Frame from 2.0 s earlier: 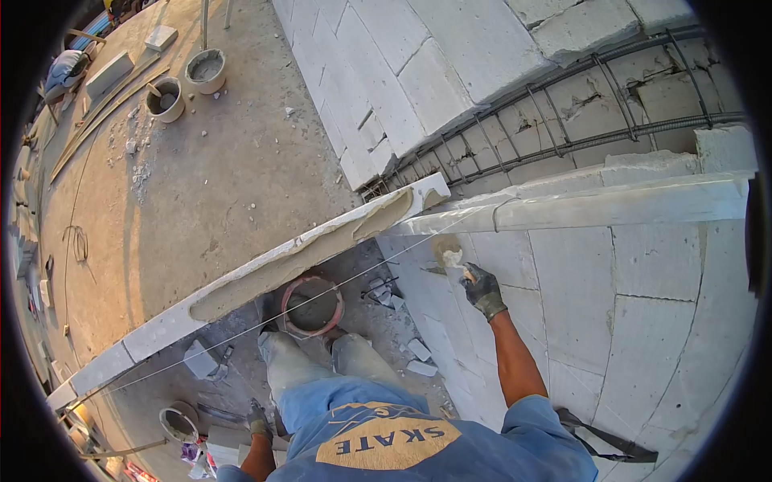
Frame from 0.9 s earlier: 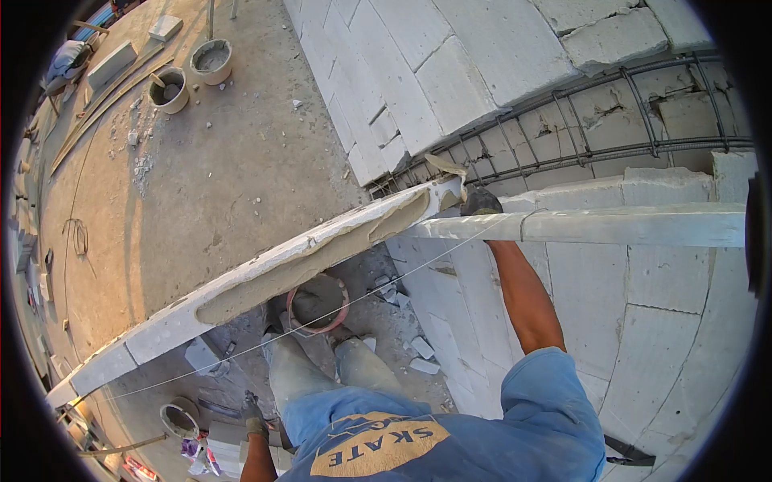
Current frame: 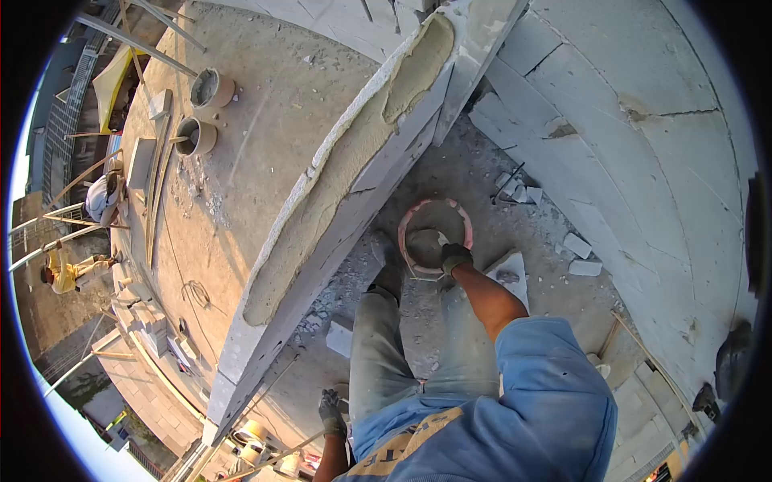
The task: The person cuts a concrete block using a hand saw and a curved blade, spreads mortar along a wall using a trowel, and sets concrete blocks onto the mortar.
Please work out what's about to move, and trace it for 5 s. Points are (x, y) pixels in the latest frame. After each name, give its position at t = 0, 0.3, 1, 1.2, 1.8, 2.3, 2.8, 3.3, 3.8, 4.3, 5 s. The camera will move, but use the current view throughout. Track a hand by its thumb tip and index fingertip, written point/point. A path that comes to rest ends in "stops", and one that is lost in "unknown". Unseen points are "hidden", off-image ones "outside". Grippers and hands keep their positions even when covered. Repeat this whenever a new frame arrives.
mortar trowel with wooden handle: (442, 241) (431, 251) (542, 231) (605, 77) outside outside (496, 4) (501, 22) (531, 226) (456, 287) hidden
left hand: (323, 391)/(330, 388) (354, 420)/(357, 420) (356, 376)/(355, 367) (350, 363)/(345, 354) (333, 360)/(332, 354) (317, 352)/(329, 353) (329, 355)/(324, 349) (338, 365)/(333, 361) (327, 356)/(333, 354) (332, 425)/(343, 417) (464, 454)/(469, 448)
right hand: (443, 258)/(446, 255) (436, 264)/(438, 262) (569, 279)/(561, 262) (631, 163)/(626, 139) (590, 64)/(583, 26) (582, 69)/(579, 29) (592, 46)/(577, 23) (525, 106)/(532, 73) (527, 251)/(529, 229) (447, 277)/(447, 281) (480, 328)/(475, 321)

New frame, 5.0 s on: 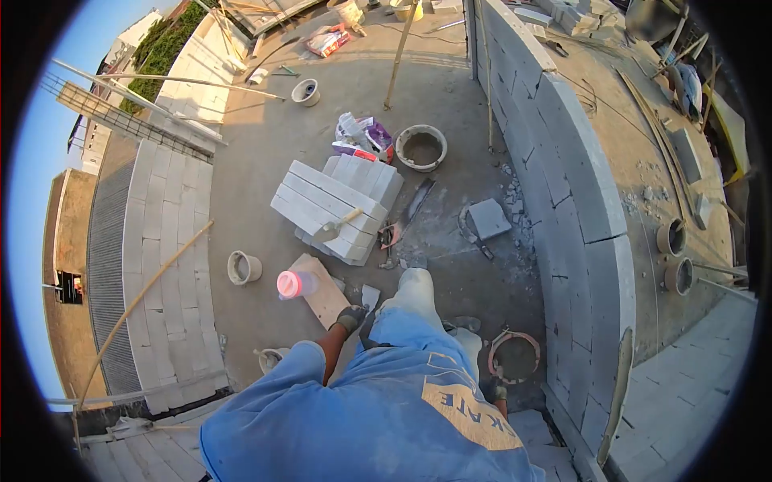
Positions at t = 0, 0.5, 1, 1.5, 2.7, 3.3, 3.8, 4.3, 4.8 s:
white concrete block: (339, 192) (339, 192) (328, 189) (355, 181) (485, 271) (595, 433) (692, 419) (634, 440) (621, 442)
left hand: (367, 311)/(363, 312) (348, 203)/(341, 204) (325, 188)/(313, 180) (323, 187)/(311, 181) (405, 219)/(431, 174) (610, 350)/(667, 350) unknown
right hand: (480, 386)/(484, 383) (485, 289)/(486, 292) (329, 192)/(338, 174) (353, 171)/(368, 162) (477, 264)/(502, 255) outside/(646, 471) unknown

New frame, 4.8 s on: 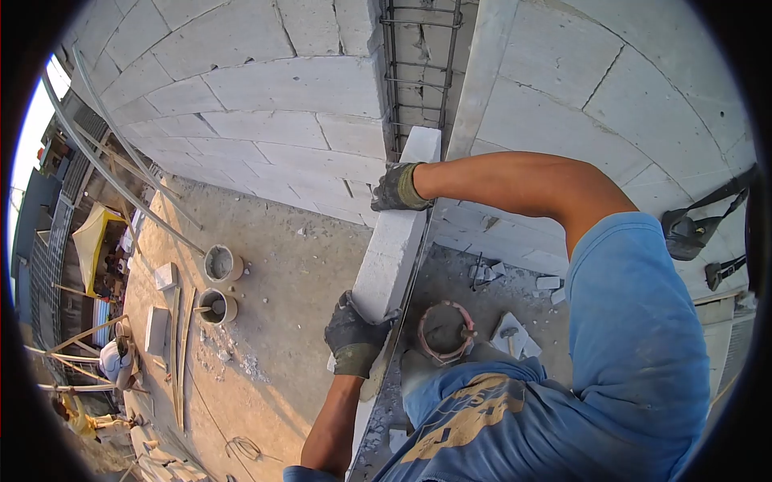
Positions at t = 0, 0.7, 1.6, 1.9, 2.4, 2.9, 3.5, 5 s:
white concrete block: (392, 241) (400, 231) (394, 255) (393, 262) (382, 273) (386, 270) (388, 265) (394, 257)
left hand: (398, 314)/(354, 296) (399, 317)/(359, 296) (339, 358)/(341, 354) (343, 358)/(345, 355) (433, 383)/(410, 390) (387, 353)/(370, 349) (394, 352)/(372, 346) (388, 351)/(377, 341)
right hand: (405, 201)/(383, 202) (405, 202)/(394, 196) (434, 142)/(439, 130) (433, 146)/(439, 132) (434, 146)/(438, 128) (434, 146)/(438, 124) (437, 146)/(441, 131) (449, 144)/(449, 133)

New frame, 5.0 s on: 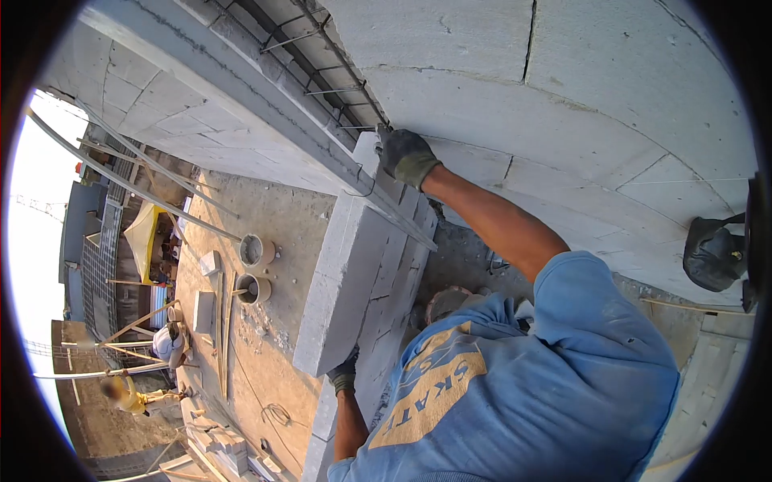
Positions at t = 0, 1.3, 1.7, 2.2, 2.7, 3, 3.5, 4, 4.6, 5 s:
right hand: (380, 150)/(384, 135) (408, 183)/(404, 165) (417, 184)/(403, 163) (414, 177)/(404, 169) (416, 180)/(407, 172) (419, 180)/(411, 172) (414, 177)/(410, 171) (416, 186)/(409, 176) (411, 186)/(406, 174) (417, 184)/(406, 161)

